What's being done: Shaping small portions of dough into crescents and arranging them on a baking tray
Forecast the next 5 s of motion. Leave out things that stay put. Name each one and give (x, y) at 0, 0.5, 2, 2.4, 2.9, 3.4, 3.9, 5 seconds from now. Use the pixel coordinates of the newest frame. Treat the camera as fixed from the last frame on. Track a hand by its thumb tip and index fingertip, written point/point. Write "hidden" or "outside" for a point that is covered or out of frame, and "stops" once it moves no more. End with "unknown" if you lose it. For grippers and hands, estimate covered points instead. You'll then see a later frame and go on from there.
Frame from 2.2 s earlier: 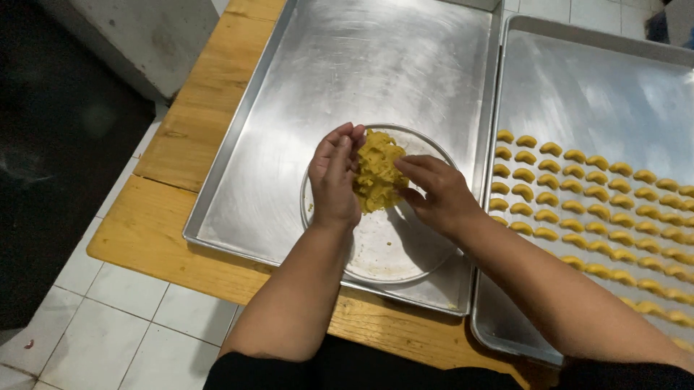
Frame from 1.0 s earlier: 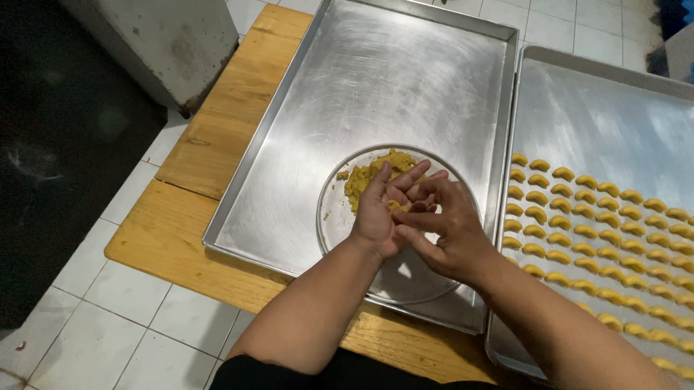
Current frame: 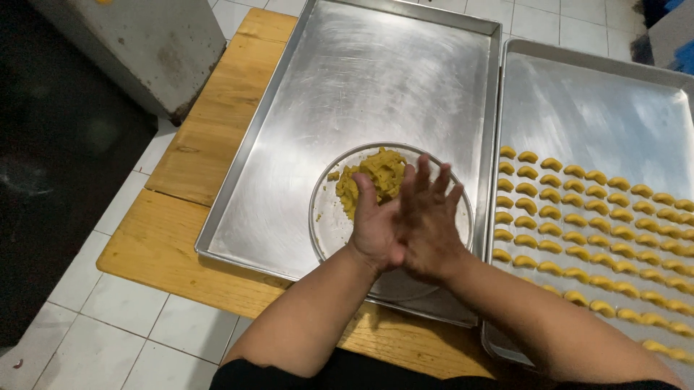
small yellow dough piece: (404, 226) (416, 240) hidden hidden hidden (405, 223) (368, 202) (375, 202)
left hand: (350, 169)/(434, 160) (355, 174)/(428, 164) (373, 203)/(432, 170) (373, 189)/(421, 152) (365, 186)/(434, 154) (345, 182)/(417, 163) (315, 166)/(370, 139) (340, 162)/(387, 140)
right hand: (393, 263)/(404, 174) (402, 252)/(436, 171) (428, 214)/(469, 138) (409, 246)/(444, 156) (406, 236)/(445, 154) (410, 237)/(416, 216) (428, 201)/(422, 189) (397, 205)/(412, 205)

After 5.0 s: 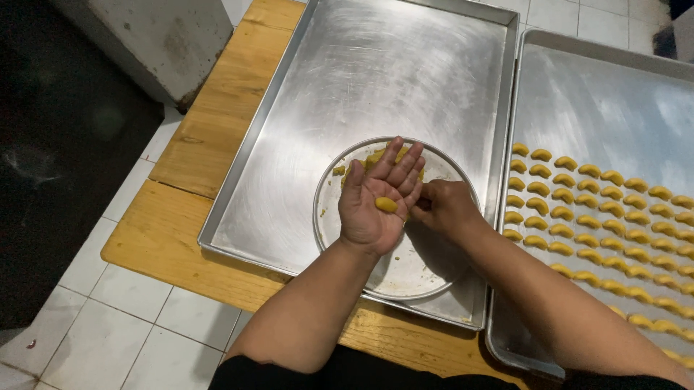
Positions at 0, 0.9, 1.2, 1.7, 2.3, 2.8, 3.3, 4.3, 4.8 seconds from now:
small yellow dough piece: (385, 204) hidden hidden hidden hidden hidden (421, 231) (594, 341) (658, 340)
left hand: (350, 161)/(399, 138) (366, 171)/(439, 164) (391, 187)/(449, 173) (372, 184)/(439, 161) (368, 194)/(421, 158) (375, 197)/(432, 163) (357, 187)/(434, 170) (570, 315)/(542, 248) (586, 275)/(603, 253)
right hand: (407, 205)/(423, 205) (362, 295)/(352, 197) (417, 216)/(443, 130) (406, 264)/(431, 157) (385, 316)/(404, 213) (398, 278)/(433, 185) (442, 214)/(451, 186) (546, 326)/(548, 317) (625, 339)/(635, 326)

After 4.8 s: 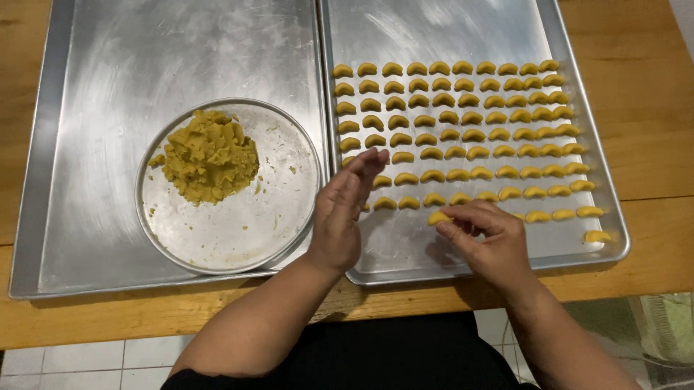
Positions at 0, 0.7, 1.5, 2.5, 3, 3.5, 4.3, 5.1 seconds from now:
small yellow dough piece: (439, 218) (347, 221) (338, 225) (301, 234) stops
small yellow dough piece: hidden hidden hidden hidden hidden (233, 154) (161, 185) (168, 191)
left hand: (351, 181)/(374, 153) (325, 165)/(337, 152) (211, 156)/(228, 140) (143, 148)/(150, 122) (151, 146)/(158, 129) (158, 148)/(167, 130) (105, 144)/(148, 117) (101, 156)/(164, 113)
right hand: (436, 225)/(442, 209) (356, 227)/(360, 217) (354, 236)/(347, 217) (316, 212)/(308, 197) (226, 156)/(213, 133) (232, 162)/(231, 146) (234, 164)/(224, 154) (177, 195)/(169, 182)

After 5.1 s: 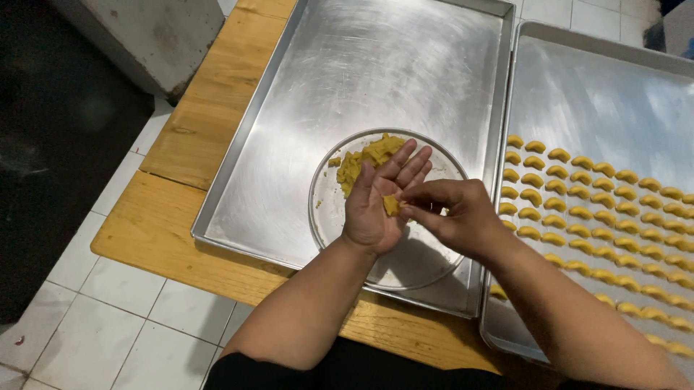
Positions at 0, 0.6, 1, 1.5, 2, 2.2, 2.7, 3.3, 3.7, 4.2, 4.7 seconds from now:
small yellow dough piece: (390, 205) (372, 196) (381, 199) (407, 217) hidden hidden hidden hidden hidden hidden hidden
left hand: (360, 160)/(410, 140) (358, 150)/(386, 135) (360, 154)/(400, 135) (354, 167)/(418, 154) (381, 191)/(436, 158) (360, 187)/(413, 155) (359, 185)/(425, 163) (364, 190)/(446, 169) (374, 210)/(426, 174) (378, 211)/(423, 171) (376, 192)/(451, 161)
right hand: (401, 213)/(401, 199) (412, 196)/(413, 189) (422, 208)/(421, 200) (417, 205)/(424, 152) (407, 201)/(435, 119) (367, 316)/(366, 210) (389, 307)/(407, 208) (440, 232)/(472, 148) (418, 260)/(446, 168) (433, 237)/(474, 150) (420, 237)/(466, 151)

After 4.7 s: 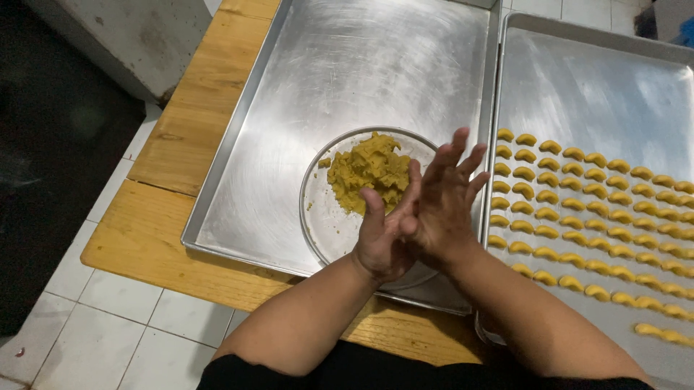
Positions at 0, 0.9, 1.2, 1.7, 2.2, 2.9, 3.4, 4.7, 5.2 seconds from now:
small yellow dough piece: hidden (486, 286) (547, 295) (541, 290) (529, 288) (525, 289) hidden hidden hidden
small yellow dough piece: hidden hidden hidden hidden hidden hidden hidden (391, 213) (371, 205)
left hand: (356, 187)/(433, 153) (462, 237)/(470, 191) (546, 274)/(522, 215) (518, 258)/(528, 215) (504, 234)/(509, 212) (487, 227)/(498, 208) (383, 173)/(390, 155) (379, 169)/(424, 161) (329, 162)/(380, 143)
right hand: (403, 231)/(445, 143) (486, 287)/(483, 275) (533, 292)/(531, 281) (539, 292)/(542, 282) (527, 292)/(530, 279) (526, 298)/(532, 288) (470, 231)/(465, 224) (394, 221)/(398, 211) (411, 197)/(410, 192)

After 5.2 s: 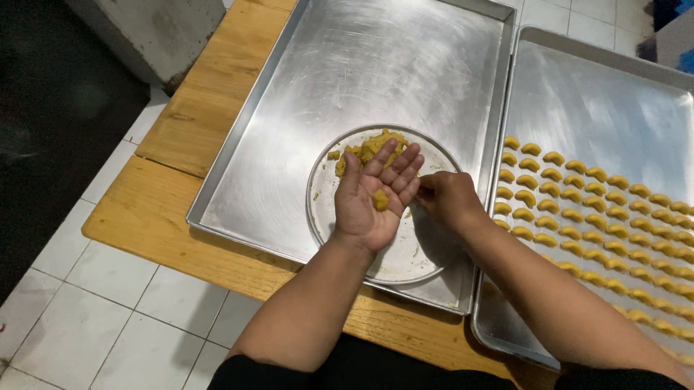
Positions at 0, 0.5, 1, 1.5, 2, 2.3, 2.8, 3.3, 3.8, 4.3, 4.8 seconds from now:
small yellow dough piece: (380, 199) (392, 208) hidden hidden hidden hidden hidden hidden hidden (432, 239) (495, 278)
left hand: (342, 153)/(393, 139) (360, 163)/(407, 142) (376, 161)/(431, 156) (366, 180)/(435, 175) (379, 189)/(436, 179) (393, 175)/(460, 149) (390, 275)/(455, 181) (395, 204)/(453, 168) (393, 195)/(460, 164) (376, 185)/(459, 180) (460, 226)/(501, 195)
right hand: (417, 197)/(416, 192) (422, 211)/(419, 201) (383, 243)/(386, 165) (368, 310)/(352, 237) (373, 312)/(394, 197) (404, 215)/(462, 157) (424, 247)/(479, 161) (387, 305)/(430, 201) (397, 289)/(427, 194) (458, 208)/(463, 180) (493, 285)/(499, 271)

